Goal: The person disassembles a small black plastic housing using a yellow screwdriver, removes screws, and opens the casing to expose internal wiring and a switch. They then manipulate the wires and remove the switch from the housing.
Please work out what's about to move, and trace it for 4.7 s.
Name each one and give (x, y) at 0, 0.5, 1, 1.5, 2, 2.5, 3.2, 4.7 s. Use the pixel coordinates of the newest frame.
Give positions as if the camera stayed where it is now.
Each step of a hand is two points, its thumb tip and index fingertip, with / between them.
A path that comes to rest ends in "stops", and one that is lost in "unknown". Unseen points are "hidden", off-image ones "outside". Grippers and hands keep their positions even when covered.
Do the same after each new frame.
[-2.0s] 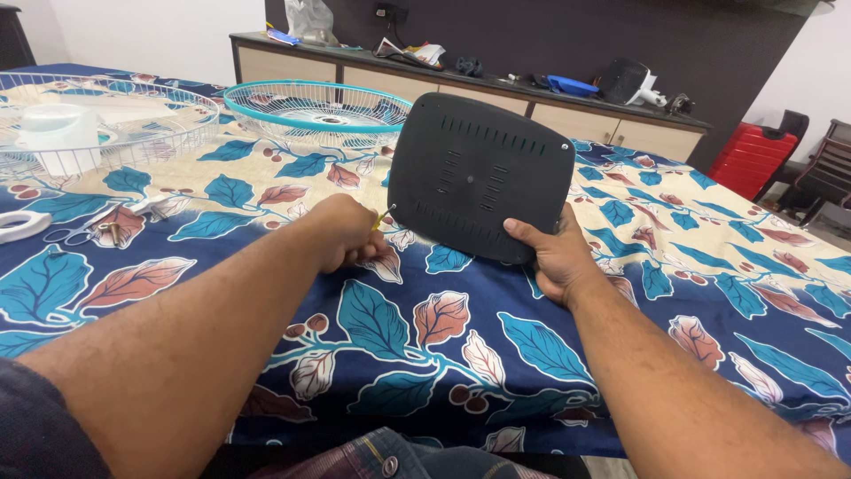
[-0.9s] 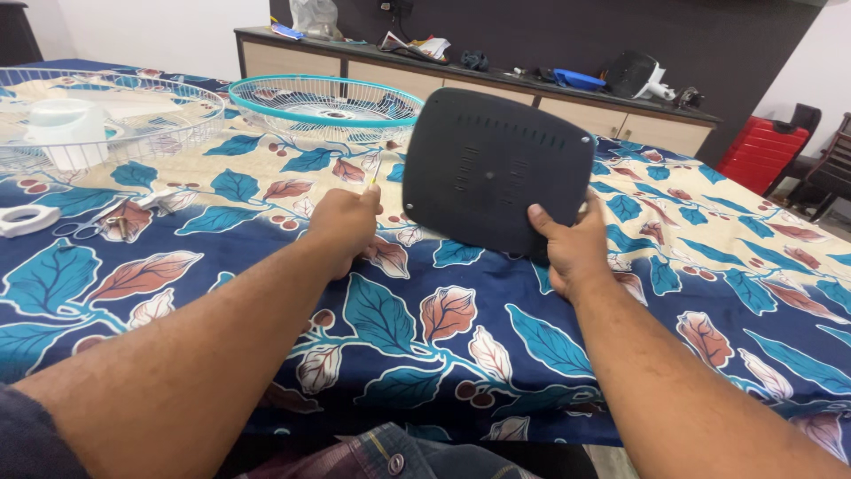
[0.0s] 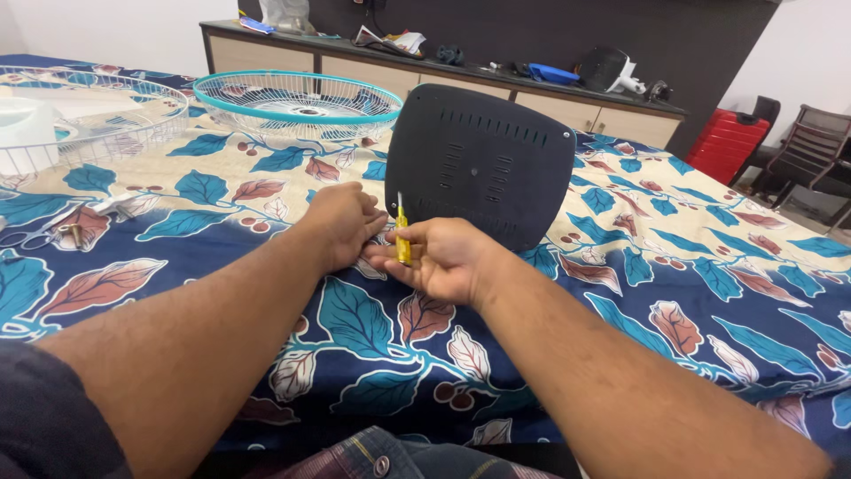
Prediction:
yellow screwdriver: (402, 237) (398, 240) (391, 241) (391, 239) (392, 225) (383, 226) (384, 223) (608, 196)
left hand: (372, 197)/(373, 189) (382, 210)/(408, 187) (381, 214)/(399, 186) (380, 211)/(397, 186) (382, 210)/(402, 186) (387, 208)/(399, 194) (385, 192)/(402, 198) (401, 211)/(393, 199)
right hand: (401, 229)/(385, 243) (398, 232)/(383, 245) (397, 239)/(376, 249) (402, 243)/(377, 251) (390, 226)/(380, 238) (388, 215)/(371, 231) (387, 205)/(366, 225) (564, 185)/(594, 201)

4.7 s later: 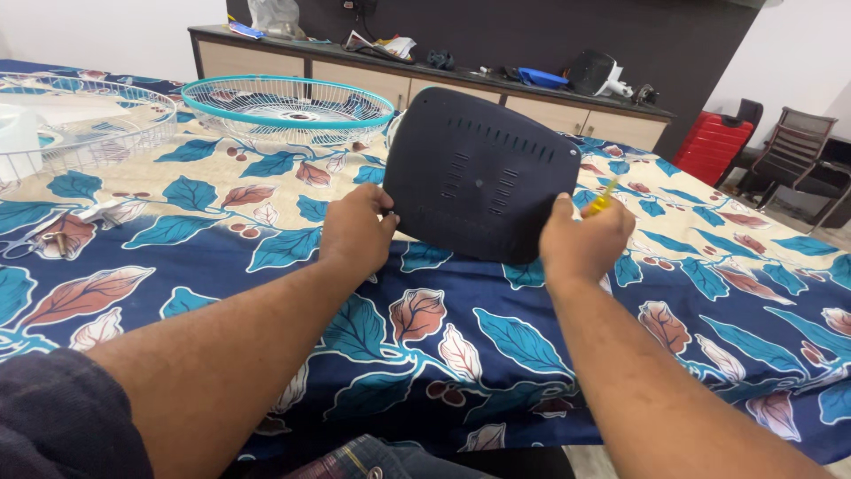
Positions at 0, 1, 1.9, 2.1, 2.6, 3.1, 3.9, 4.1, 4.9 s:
yellow screwdriver: (601, 201) (570, 212) (573, 213) (575, 213) (411, 150) (84, 219) (71, 225) (123, 218) (463, 203)
left hand: (395, 216)/(387, 204) (383, 222)/(374, 225) (370, 226)/(373, 231) (375, 210)/(363, 227) (280, 213)/(270, 228) outside outside (16, 220)/(8, 219) (409, 217)/(395, 196)
right hand: (557, 190)/(587, 206) (544, 209)/(557, 224) (545, 210)/(558, 227) (550, 203)/(566, 225) (399, 149)/(400, 169) (70, 243)/(80, 239) (51, 261)/(79, 248) (102, 253)/(130, 242) (451, 222)/(460, 205)

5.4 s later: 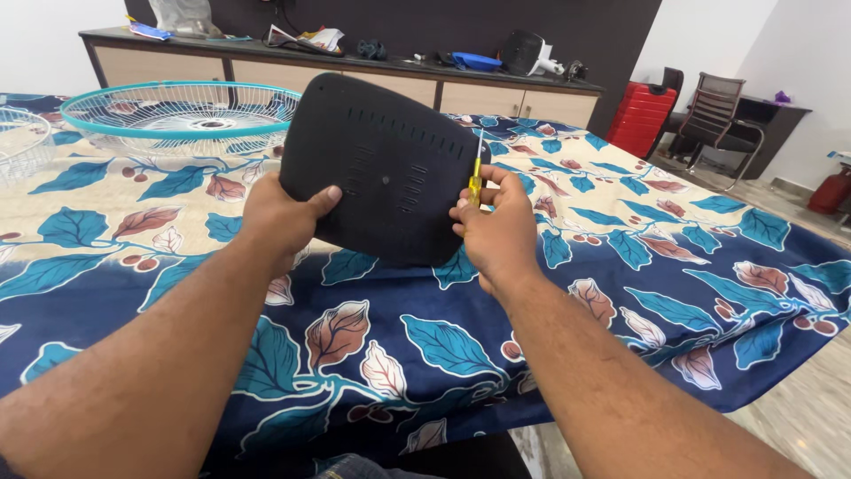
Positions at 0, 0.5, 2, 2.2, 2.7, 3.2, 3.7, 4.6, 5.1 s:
yellow screwdriver: (475, 184) (461, 209) (479, 172) (471, 171) (472, 176) (506, 164) (506, 138) (490, 137) (482, 140)
black vented plastic cover: (386, 174) (373, 183) (376, 191) (376, 191) (376, 191) (399, 202) stops
left hand: (338, 192)/(323, 187) (330, 215)/(294, 197) (320, 232)/(300, 200) (318, 161)/(256, 122) (476, 190)/(465, 164) (345, 186)/(332, 162) (346, 185)/(331, 156) (345, 192)/(332, 156) (345, 193)/(333, 151)
right hand: (463, 204)/(477, 175) (460, 207)/(455, 195) (462, 148)/(473, 161) (463, 143)/(467, 164) (486, 152)/(462, 166) (501, 148)/(500, 162) (494, 143)/(518, 165) (495, 150)/(494, 141) (490, 152)/(491, 147)

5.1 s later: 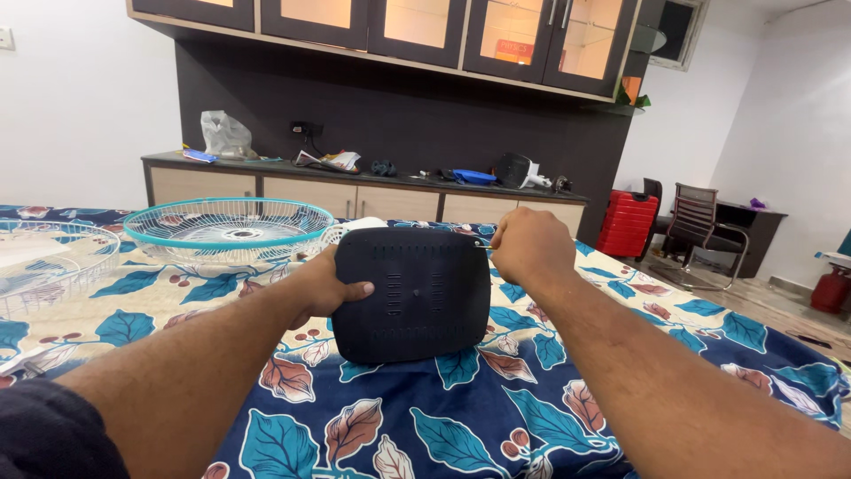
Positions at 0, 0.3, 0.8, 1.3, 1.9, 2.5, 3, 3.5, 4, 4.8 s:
yellow screwdriver: (489, 245) (492, 248) (495, 247) (494, 250) (489, 247) (495, 247) (493, 256) (496, 265) (498, 265) (508, 248)
left hand: (372, 289)/(361, 253) (372, 292)/(362, 254) (372, 288)/(363, 255) (370, 290)/(360, 253) (368, 292)/(357, 254) (369, 292)/(361, 256) (370, 314)/(361, 282) (371, 323)/(357, 301) (371, 324)/(357, 298) (375, 320)/(360, 291)
right hand: (497, 255)/(497, 250) (497, 253)/(504, 252) (497, 257)/(498, 262) (496, 264)/(501, 265) (496, 245)/(512, 264) (500, 253)/(499, 264) (501, 260)/(495, 281) (493, 279)/(494, 268) (497, 280)/(497, 269) (505, 259)/(513, 249)

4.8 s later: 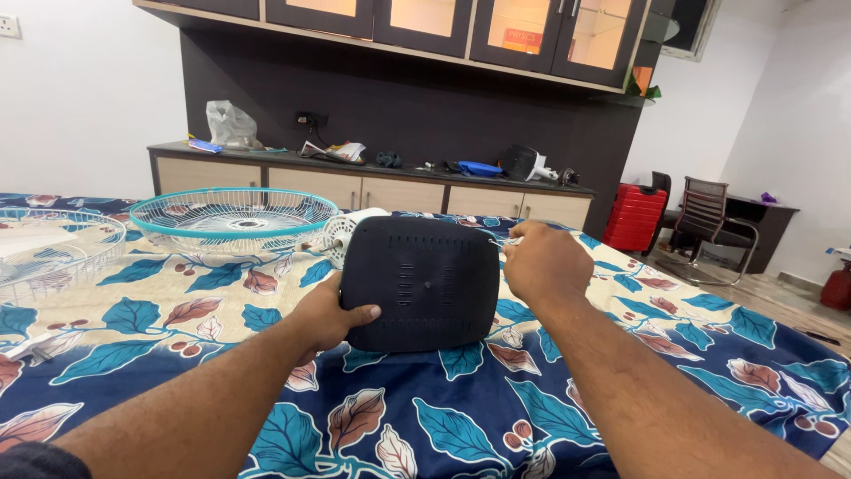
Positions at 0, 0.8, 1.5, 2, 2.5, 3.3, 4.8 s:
yellow screwdriver: (511, 241) (506, 241) (509, 229) (484, 225) (474, 235) (481, 227) (456, 227)
black vented plastic cover: (423, 283) (422, 284) (419, 283) (419, 284) (419, 284) (419, 280) (353, 263)
left hand: (376, 312)/(362, 283) (376, 312)/(360, 282) (375, 313)/(366, 281) (374, 314)/(364, 282) (373, 315)/(363, 283) (373, 311)/(361, 278) (419, 243)/(421, 227)
right hand: (507, 251)/(515, 242) (498, 250)/(516, 255) (485, 239)/(489, 246) (485, 237)/(496, 236) (483, 247)/(495, 236) (480, 240)/(504, 244) (442, 224)/(434, 217)

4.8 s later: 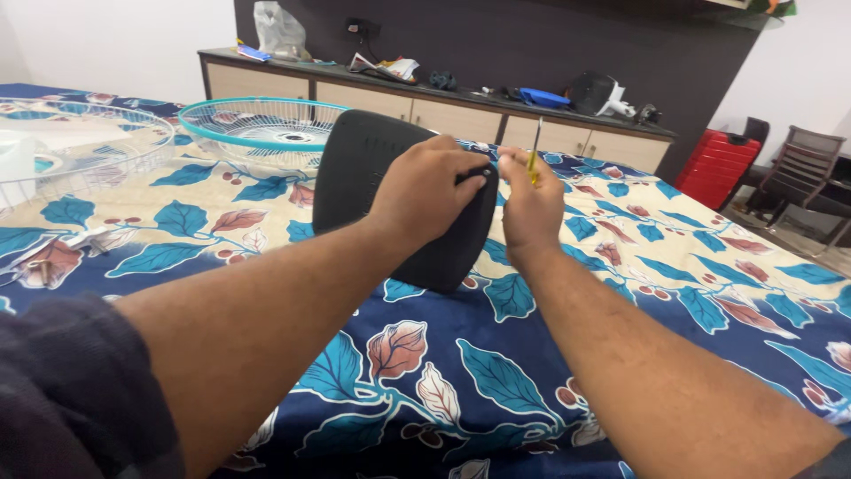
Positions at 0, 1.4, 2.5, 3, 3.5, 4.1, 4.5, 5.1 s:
yellow screwdriver: (533, 162) (395, 129) outside outside (60, 262) stops
black vented plastic cover: (399, 200) (413, 201) (413, 201) (413, 201) (413, 201) (405, 197) (393, 208) (148, 140)
teal fan base housing: hidden hidden hidden hidden hidden hidden (435, 143) (400, 205)
left hand: (481, 181)/(485, 162) (301, 177)/(293, 183) outside outside (234, 175)/(235, 173) (326, 195)/(322, 193) (319, 214)/(314, 209) (23, 158)/(29, 156)
right hand: (508, 161)/(498, 153) (375, 104)/(403, 143) (17, 238)/(18, 221) (36, 230)/(42, 210) (243, 163)/(246, 141) (452, 225)/(491, 234) (437, 248)/(485, 254) (395, 245)/(417, 230)

